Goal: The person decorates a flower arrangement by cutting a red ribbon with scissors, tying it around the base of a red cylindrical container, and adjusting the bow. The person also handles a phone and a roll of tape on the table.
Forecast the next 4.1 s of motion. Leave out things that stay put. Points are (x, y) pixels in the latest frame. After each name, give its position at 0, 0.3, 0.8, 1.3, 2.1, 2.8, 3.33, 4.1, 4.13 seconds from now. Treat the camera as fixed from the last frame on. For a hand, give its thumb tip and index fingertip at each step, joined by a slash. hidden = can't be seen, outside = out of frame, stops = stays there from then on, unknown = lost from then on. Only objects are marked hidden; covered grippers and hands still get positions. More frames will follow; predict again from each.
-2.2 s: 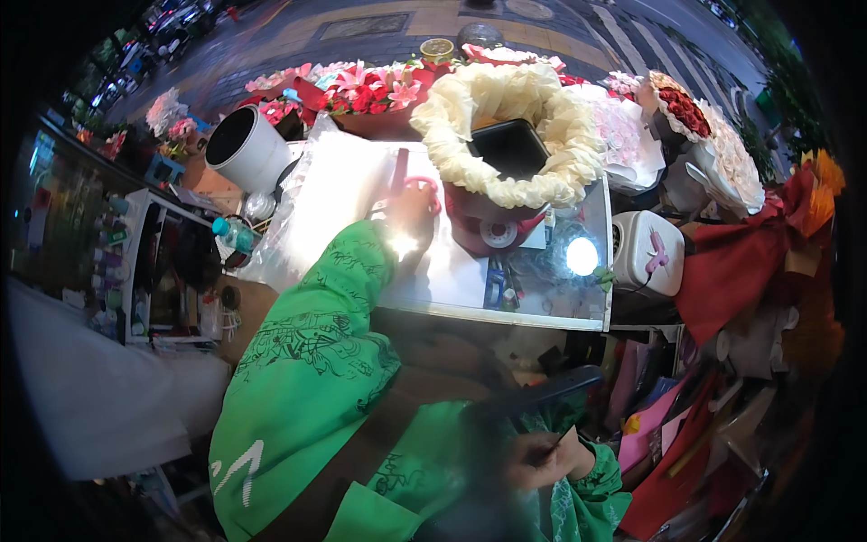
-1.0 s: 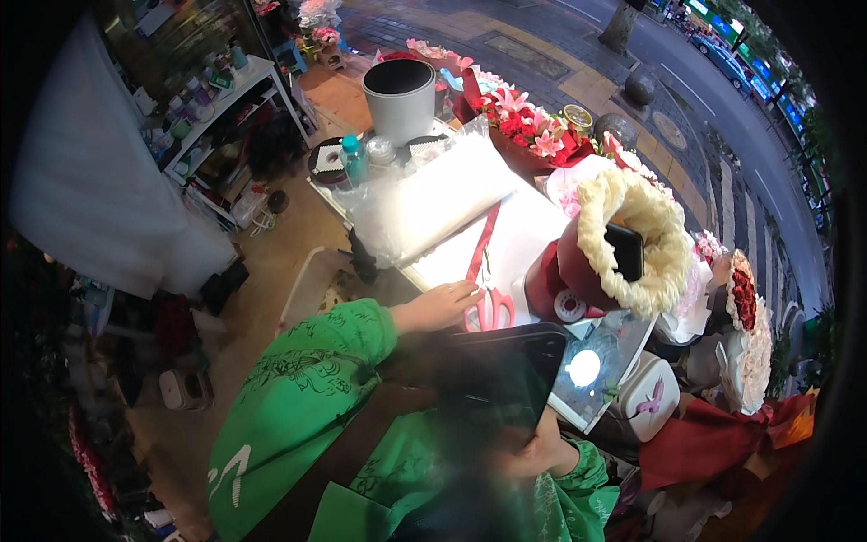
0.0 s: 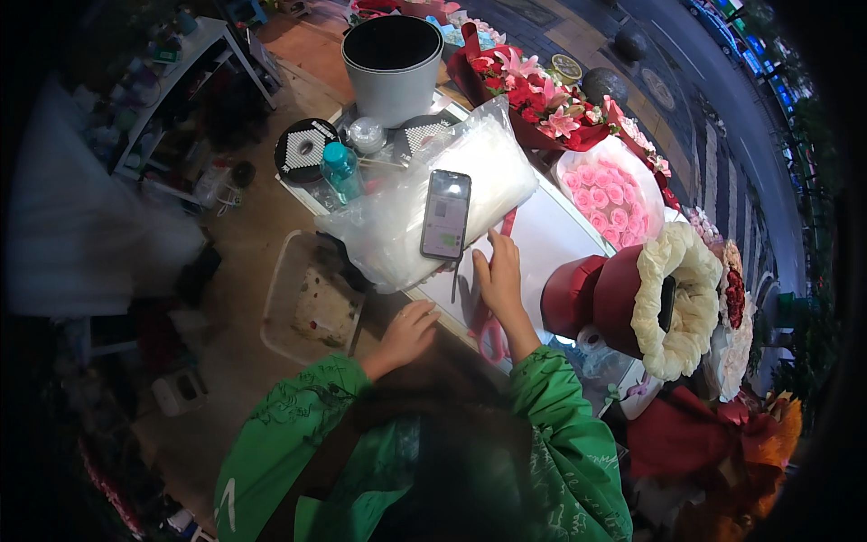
pink-handled scissors: (489, 329) (506, 317) (515, 342) (569, 390) (596, 406) (605, 390) (597, 388) (603, 393) (603, 394)
roll of clear tape: (591, 339) (591, 339) (588, 336) (584, 327) (569, 325) (556, 322) (566, 333) (563, 348) (562, 348)
left hand: (433, 331)/(438, 315) (454, 328)/(459, 314) (588, 345)/(576, 314) (589, 328)/(581, 315) (559, 318)/(562, 301) (558, 331)/(555, 304) (568, 336)/(569, 308) (570, 329)/(564, 317) (569, 328)/(565, 318)
right hand: (474, 257)/(490, 235) (490, 353)/(495, 340) (532, 368)/(546, 345) (561, 410)/(577, 384) (587, 414)/(601, 389) (583, 396)/(597, 362) (576, 389)/(576, 358) stops

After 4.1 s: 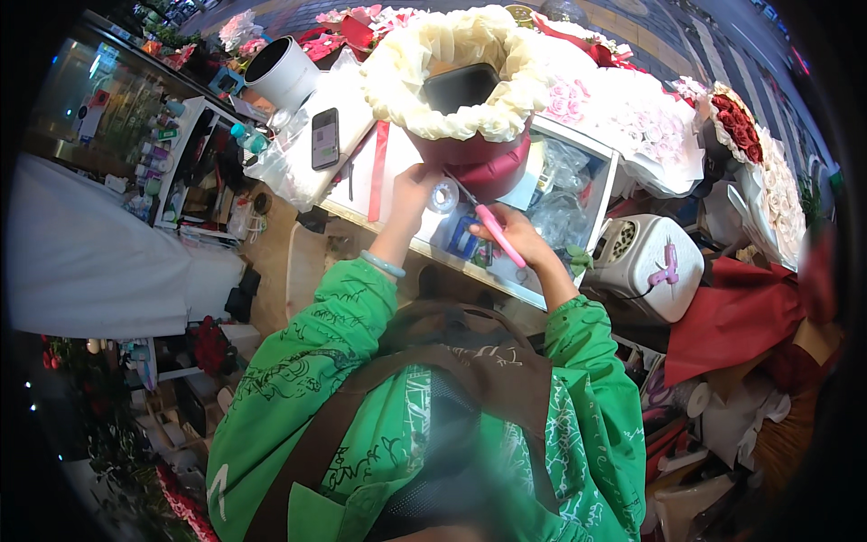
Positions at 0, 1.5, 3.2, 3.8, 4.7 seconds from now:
red flower container with cream ruffled rim: (461, 104) (461, 104) (460, 93) (419, 75) (407, 68)
pink-handled scissors: (488, 221) (522, 260) (524, 252) stops
roll of clear tape: (442, 196) (429, 219) hidden hidden hidden
left hand: (437, 174)/(438, 170) (421, 196)/(423, 197) (452, 159)/(455, 138) (392, 106)/(419, 101) (420, 128)/(411, 104)
right hand: (472, 228)/(482, 214) (519, 263)/(528, 245) (478, 156)/(491, 131) (583, 146)/(572, 141) (490, 202)/(471, 198)

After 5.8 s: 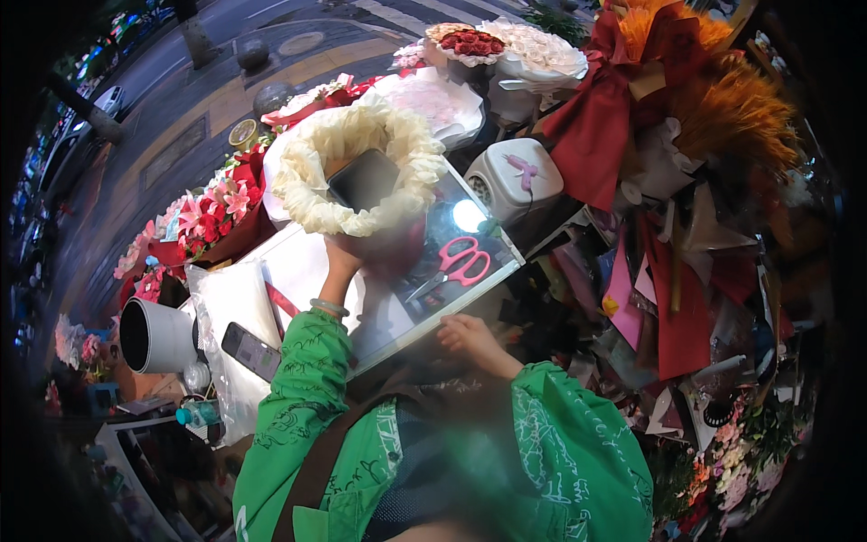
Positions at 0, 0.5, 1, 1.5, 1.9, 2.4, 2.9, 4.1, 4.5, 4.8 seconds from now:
red flower container with cream ruffled rim: (360, 183) (365, 200) stops
pink-handled scissors: (454, 267) (449, 266) (447, 263) (485, 293) (504, 351) (523, 387) (448, 363) (370, 366) (365, 372) (364, 372)
roll of clear tape: hidden (309, 276) (435, 415) (431, 434) (377, 411) (350, 413) (325, 414) (333, 454) (337, 461) (339, 467)
string of white pearls: hidden hidden hidden hidden hidden hidden (341, 394) (338, 429) stops
left hand: (369, 235)/(357, 218) (335, 285)/(308, 278) (433, 423)/(431, 421) (432, 434)/(429, 431) (386, 401)/(379, 405) (355, 358)/(344, 354) (353, 405)/(328, 412) (347, 448)/(333, 450) (351, 454)/(339, 456) (348, 460)/(340, 459)
right hand: (450, 321)/(441, 322) (472, 288)/(467, 278) (473, 261)/(455, 253) (500, 288)/(475, 274) (512, 359)/(497, 342) (530, 394)/(520, 380) (455, 383)/(439, 368) (352, 381)/(362, 384) (349, 388)/(358, 391) (350, 391)/(356, 390)

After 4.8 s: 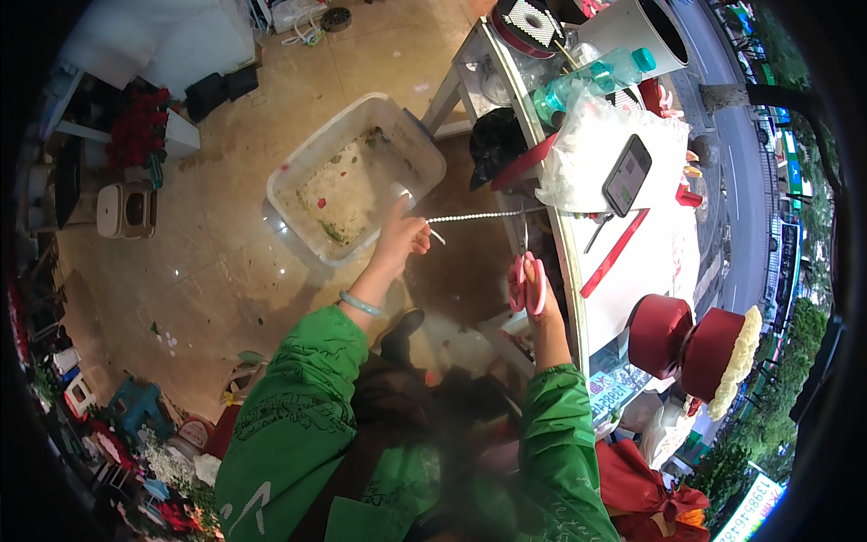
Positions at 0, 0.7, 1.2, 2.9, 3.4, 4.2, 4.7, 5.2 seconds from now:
pink-handled scissors: (527, 271) (526, 270) (566, 254) (561, 269) (552, 290) (605, 349) stops
roll of clear tape: (402, 196) (413, 216) (508, 129) hidden hidden hidden hidden hidden
red satin ribbon: (614, 253) (614, 253) (540, 151) (168, 291) hidden hidden hidden (646, 365)
string of white pearls: (463, 218) (476, 175) (485, 143) hidden hidden hidden hidden (768, 339)
left hand: (422, 220)/(408, 197) (421, 229)/(406, 207) (537, 163)/(496, 120) unknown
right hand: (526, 258)/(518, 262) (512, 258)/(512, 262) (570, 241)/(560, 235) (550, 247)/(543, 246) (545, 283)/(559, 267) (563, 336)/(591, 300) (434, 476)/(525, 378) (602, 500)/(610, 484)

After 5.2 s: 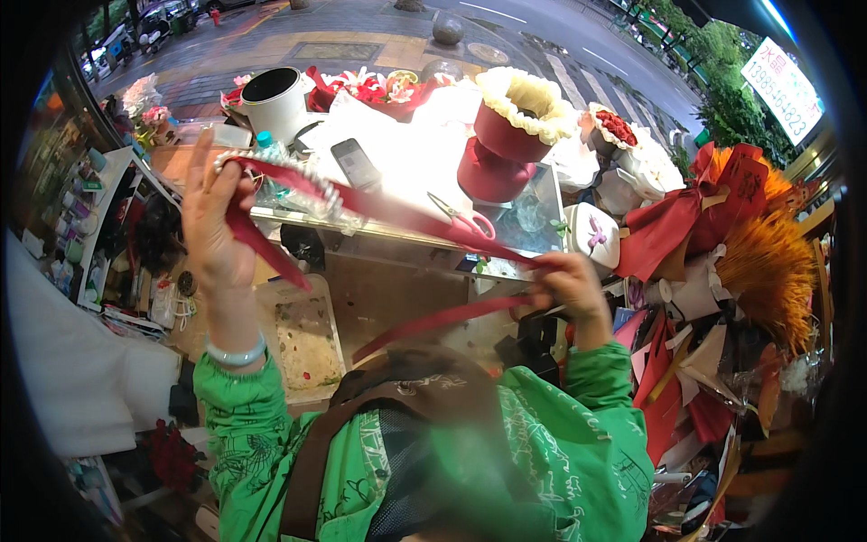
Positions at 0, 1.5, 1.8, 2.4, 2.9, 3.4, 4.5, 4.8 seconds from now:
roll of clear tape: (230, 137) (432, 83) (425, 138) (469, 154) (458, 173) (472, 145) (422, 180) (431, 186)
red satin ribbon: (406, 220) (507, 79) (567, 184) (515, 219) (495, 220) (494, 211) (500, 218) (500, 219)
string of white pearls: (298, 183) hidden hidden hidden (472, 200) hidden (488, 197) (486, 193)
left hand: (228, 165)/(213, 133) (451, 93)/(421, 82) (451, 148)/(427, 141) (494, 188)/(471, 161) (467, 188)/(451, 173) (479, 177)/(472, 158) (426, 183)/(423, 180) (410, 188)/(408, 188)
right hand: (545, 278)/(526, 268) (556, 83)/(554, 85) (563, 151)/(561, 153) (507, 182)/(504, 179) (503, 182)/(504, 181) (504, 185)/(503, 187) (495, 189)/(491, 191) (496, 189)/(493, 193)

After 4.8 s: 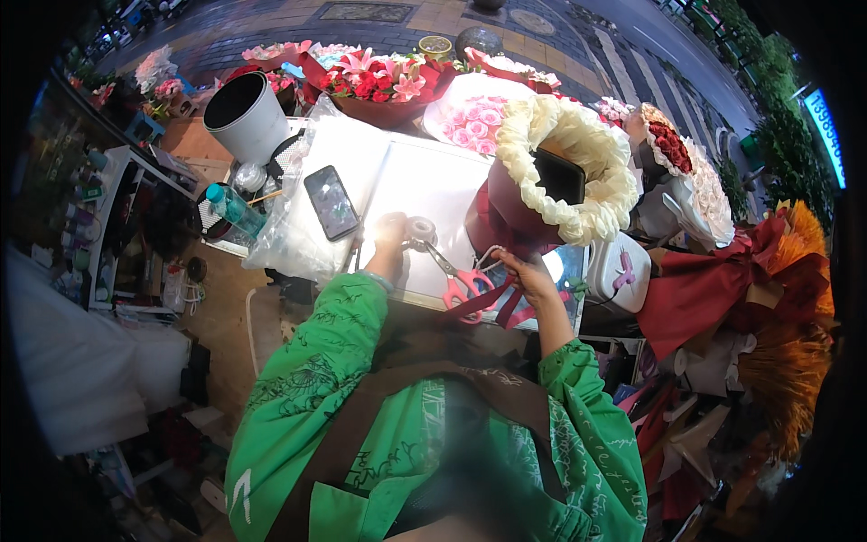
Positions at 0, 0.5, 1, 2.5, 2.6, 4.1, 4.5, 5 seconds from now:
red satin ribbon: (499, 294) (498, 296) (502, 300) (522, 275) (520, 277) (486, 274) (467, 292) hidden
string of white pearls: (486, 256) (491, 259) (500, 262) hidden (524, 273) hidden hidden hidden
left hand: (405, 218)/(403, 217) (400, 228)/(388, 224) (504, 266)/(502, 262) (539, 240)/(543, 240) (535, 242)/(539, 240) (485, 222)/(483, 209) (464, 222)/(458, 215) (462, 229)/(459, 222)
right hand: (499, 253)/(496, 255) (502, 255)/(499, 256) (509, 259)/(510, 259) (518, 290)/(520, 284) (531, 287)/(535, 277) (506, 215)/(502, 208) (496, 259)/(485, 258) (490, 285)/(479, 287)

